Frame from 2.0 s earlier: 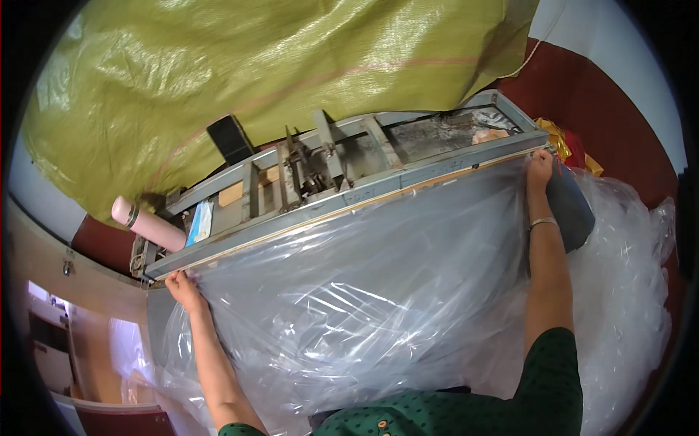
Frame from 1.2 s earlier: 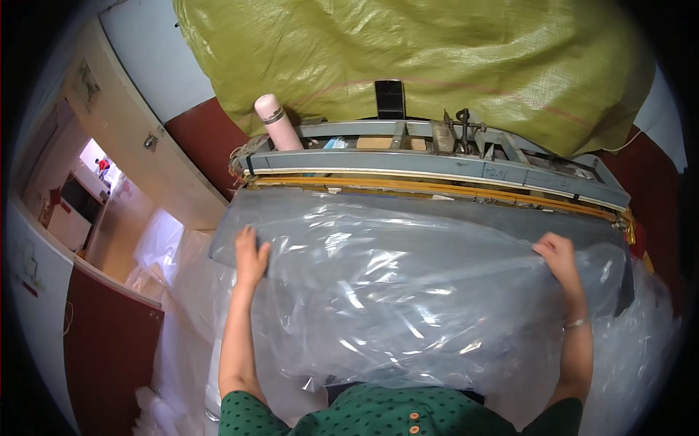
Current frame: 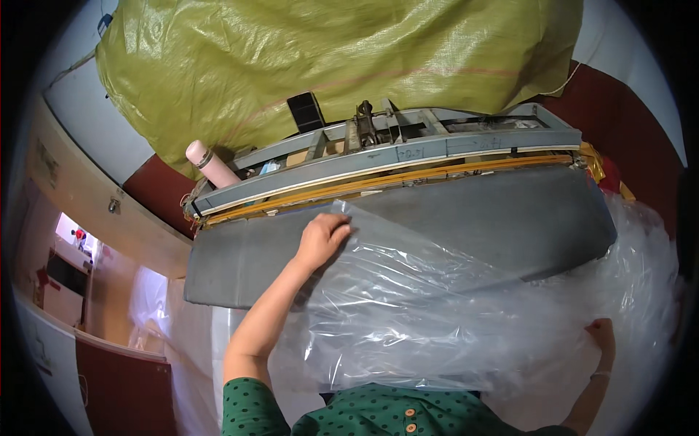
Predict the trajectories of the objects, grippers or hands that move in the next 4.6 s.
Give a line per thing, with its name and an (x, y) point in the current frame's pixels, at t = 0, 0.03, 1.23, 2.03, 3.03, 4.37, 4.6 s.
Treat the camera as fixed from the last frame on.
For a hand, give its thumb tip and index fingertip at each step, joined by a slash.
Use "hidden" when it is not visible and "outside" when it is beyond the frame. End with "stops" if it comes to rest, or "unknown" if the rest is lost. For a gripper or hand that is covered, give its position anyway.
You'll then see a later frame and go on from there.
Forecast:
large clear plastic sheet: (426, 311) (426, 311) (395, 270) (390, 287) (379, 308) (385, 302) (378, 294)
left hand: (349, 233)/(343, 213) (348, 224)/(341, 210) (239, 213)/(241, 218) (253, 255)/(253, 255) (299, 304)/(299, 290) (251, 294)/(237, 285) (231, 267)/(213, 254)
right hand: (589, 329)/(594, 330) (590, 328)/(595, 330) (542, 159)/(545, 164) (581, 235)/(584, 239) (405, 164)/(401, 168) (577, 194)/(577, 197) (595, 205)/(598, 209)

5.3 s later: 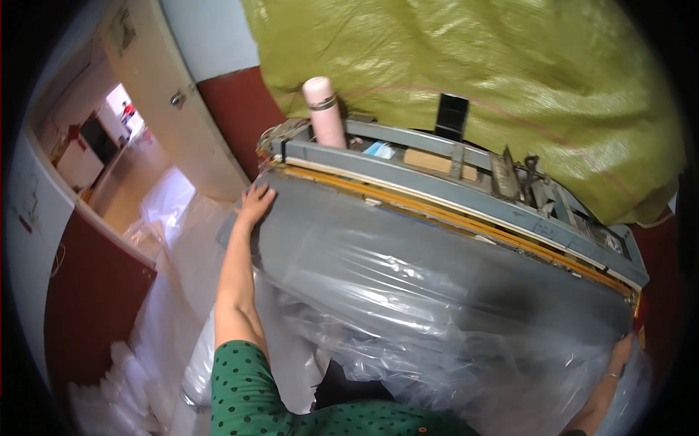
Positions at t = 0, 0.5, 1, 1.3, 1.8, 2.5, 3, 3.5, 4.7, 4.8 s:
large clear plastic sheet: (415, 311) (374, 296) (336, 302) (268, 328) (251, 361) (231, 287) (437, 363) (481, 366) (529, 382) (518, 383)
left hand: (273, 190)/(264, 179) (254, 281)/(255, 276) (194, 332)/(194, 332) (187, 348)/(187, 348) (230, 369)/(220, 345) (82, 311)/(69, 304) (359, 322)/(367, 301) (524, 285)/(513, 287) (480, 343)/(479, 335) (449, 366)/(452, 354)
right hand: (628, 337)/(633, 337) (639, 292)/(642, 292) (505, 227)/(510, 224) (304, 315)/(297, 288) (300, 348)/(300, 349) (481, 123)/(473, 115) (504, 419)/(506, 415) (524, 386)/(537, 367) (619, 350)/(621, 353) (617, 348)/(619, 349)

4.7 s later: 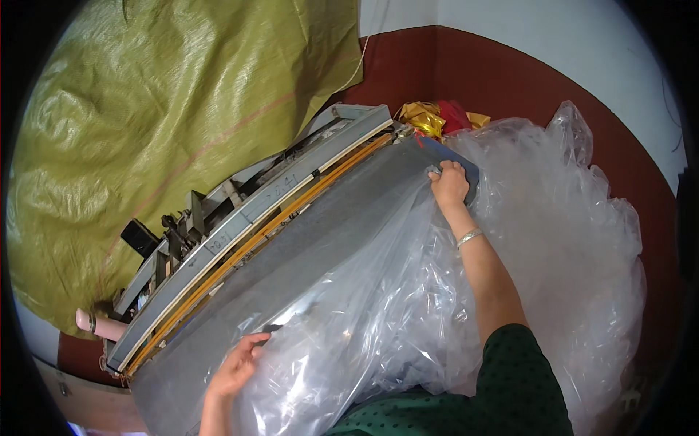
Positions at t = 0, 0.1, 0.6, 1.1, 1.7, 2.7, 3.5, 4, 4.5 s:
large clear plastic sheet: (366, 316) (360, 327) (256, 413) (295, 356) (283, 366) (294, 371) (289, 332) (280, 335) (260, 367)
left hand: (268, 362)/(272, 351) (278, 392)/(279, 379) unknown
right hand: (435, 172)/(440, 170) (431, 172)/(435, 170) (433, 165)/(437, 164) (435, 162)/(437, 162) (443, 158)/(447, 157) (484, 139)/(480, 139) (376, 148)/(377, 152) (382, 145)/(385, 144) (269, 212)/(263, 199)

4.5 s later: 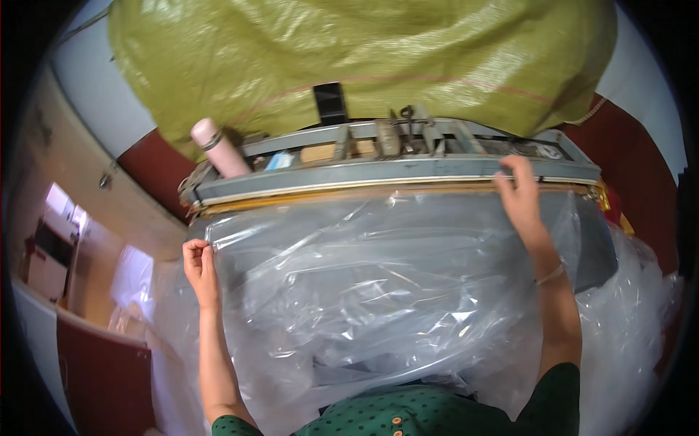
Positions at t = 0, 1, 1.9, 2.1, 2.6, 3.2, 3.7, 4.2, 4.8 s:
large clear plastic sheet: (377, 294) (392, 313) (395, 308) (398, 305) (400, 287) (396, 292) (398, 307) (422, 314) (369, 320)
left hand: (208, 245)/(206, 245) (278, 266)/(262, 246) (265, 230)/(256, 224) (259, 220)/(253, 218) (229, 209)/(231, 214) (221, 213)/(221, 215) (187, 301)/(185, 301) (373, 383)/(376, 371) (178, 297)/(171, 275)
right hand: (504, 178)/(507, 165) (574, 259)/(579, 263) (576, 258)/(580, 263) (577, 256)/(581, 262) (558, 195)/(557, 199) (559, 192)/(560, 195) (611, 256)/(623, 253) (590, 217)/(589, 209) (424, 183)/(431, 184)

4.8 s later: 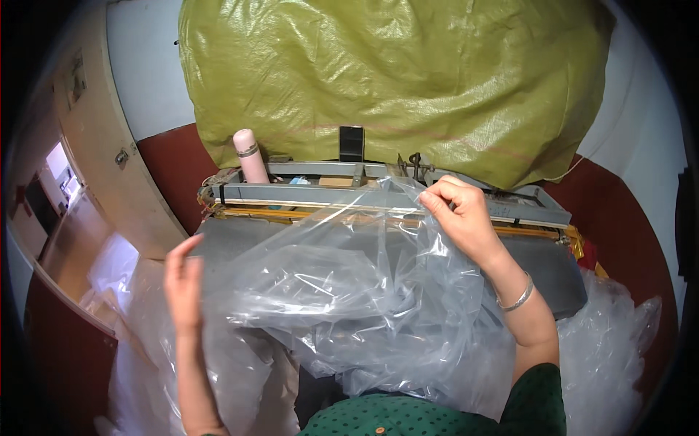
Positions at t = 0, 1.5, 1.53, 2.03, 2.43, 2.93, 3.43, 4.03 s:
large clear plastic sheet: (377, 300) (377, 364) (377, 363) (360, 316) (390, 330) (448, 342) (472, 335) (394, 343)
left hand: (197, 266)/(194, 246) (211, 371)/(218, 370) (199, 356)/(206, 356) (209, 250)/(199, 235) (209, 240)/(207, 230) (494, 347)/(500, 329) (408, 335)/(454, 340) (293, 349)/(297, 342)
right hand: (428, 198)/(431, 200) (588, 323)/(588, 322) (587, 318)/(588, 317) (568, 269)/(570, 271) (563, 272)/(563, 276) stops

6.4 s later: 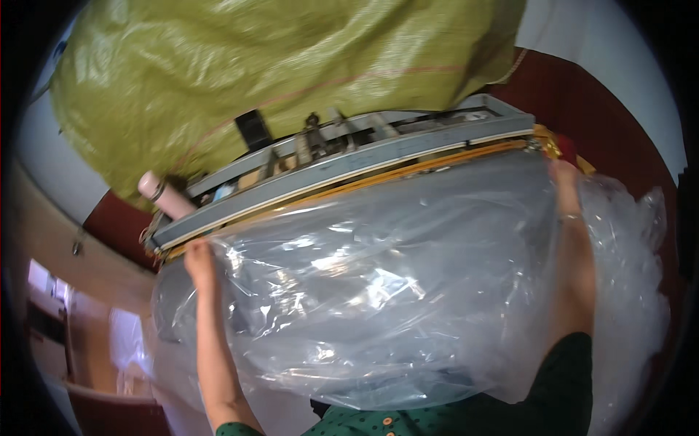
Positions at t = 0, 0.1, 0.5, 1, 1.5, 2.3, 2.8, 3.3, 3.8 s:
large clear plastic sheet: (382, 294) (368, 297) (370, 281) (365, 278) (344, 296) (379, 334) (372, 339) (350, 362) (332, 340)
left hand: (198, 248)/(202, 251) (180, 252)/(186, 256) (192, 250)/(194, 256) (187, 254)/(186, 258) (192, 273)/(191, 272) (265, 378)/(261, 375) (112, 343)/(115, 346) (198, 405)/(197, 402) (116, 301)/(113, 300)
right hand: (547, 162)/(548, 166) (528, 150)/(524, 153) (497, 147)/(496, 151) (505, 147)/(508, 148) (417, 125)/(419, 120) (521, 195)/(526, 197) (560, 184)/(565, 185) unknown

